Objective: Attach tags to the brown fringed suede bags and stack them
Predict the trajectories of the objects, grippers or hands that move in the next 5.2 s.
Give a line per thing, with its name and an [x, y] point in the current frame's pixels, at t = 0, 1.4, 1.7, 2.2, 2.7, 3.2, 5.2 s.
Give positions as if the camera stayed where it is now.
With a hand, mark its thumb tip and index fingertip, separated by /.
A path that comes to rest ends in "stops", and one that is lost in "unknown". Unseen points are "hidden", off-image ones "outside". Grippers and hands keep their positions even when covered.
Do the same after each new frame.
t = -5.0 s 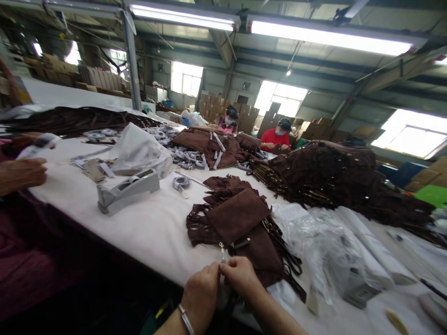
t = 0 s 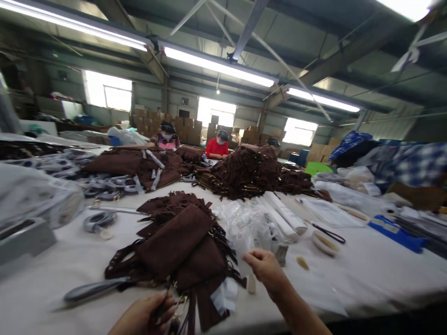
brown wrist strap with gold clasp: hidden outside outside outside outside [167, 324] [170, 302]
small clear plastic sleeve: [246, 253] [181, 322] outside outside outside [176, 323] [171, 301]
right hand: [244, 255]/[245, 264] [176, 301]/[179, 309] [172, 323]/[179, 330] [175, 325]/[180, 328] [171, 317]/[179, 327] [170, 293]/[178, 307] [174, 290]/[168, 297]

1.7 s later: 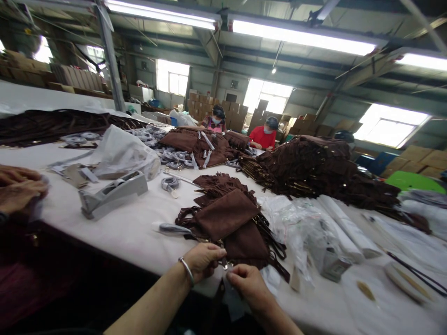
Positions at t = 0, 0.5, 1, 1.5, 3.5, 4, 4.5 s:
brown fringed suede bag: [226, 214] [226, 214] [226, 214] [226, 214] [226, 214] [226, 214] [217, 223]
brown wrist strap with gold clasp: [220, 287] [220, 289] [220, 285] [221, 274] [222, 259] [200, 267] [199, 276]
small clear plastic sleeve: [232, 293] [233, 294] [229, 292] [228, 277] [223, 259] [201, 265] [199, 276]
left hand: [228, 251]/[222, 255] [228, 250]/[221, 254] [228, 252]/[220, 257] [223, 252]/[216, 262] [224, 252]/[226, 257] [205, 266]/[199, 272] [206, 264]/[203, 274]
right hand: [226, 276]/[230, 283] [228, 278]/[231, 282] [225, 270]/[229, 281] [223, 253]/[228, 266] [226, 252]/[220, 255] [228, 251]/[221, 249] [208, 252]/[209, 250]

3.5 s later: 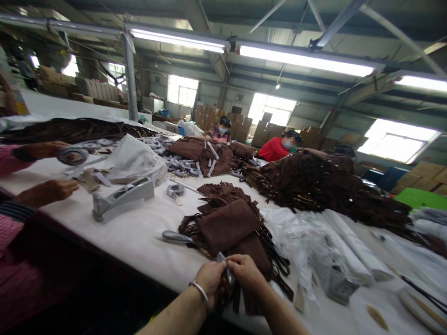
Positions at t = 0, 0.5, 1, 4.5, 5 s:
brown fringed suede bag: [228, 225] [228, 225] [223, 232] stops
brown wrist strap with gold clasp: [225, 270] [203, 276] [201, 286] hidden hidden
small clear plastic sleeve: [226, 270] [204, 274] [201, 286] hidden hidden
left hand: [226, 262]/[229, 268] [207, 275]/[201, 281] [208, 273]/[205, 284] unknown
right hand: [229, 262]/[222, 265] [230, 262]/[224, 258] [211, 261]/[212, 260] [345, 260]/[347, 269] [358, 287]/[356, 290]

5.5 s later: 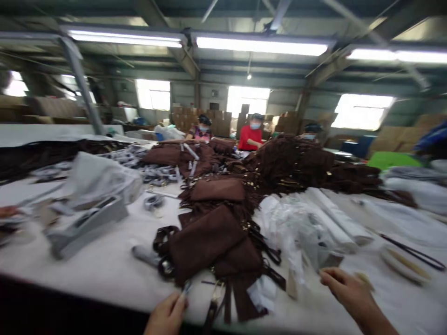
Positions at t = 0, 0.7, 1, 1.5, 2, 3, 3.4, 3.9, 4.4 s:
brown wrist strap with gold clasp: hidden [180, 309] [177, 308] [179, 304] [181, 302] [179, 308] [176, 310] [170, 313] [176, 314]
right hand: [318, 273]/[317, 278] [184, 305]/[185, 313] [177, 305]/[185, 310] [186, 304]/[185, 312] [183, 303]/[186, 310] [182, 311]/[180, 317] [188, 290]/[184, 294] [169, 312]/[169, 315] [184, 304]/[175, 312]

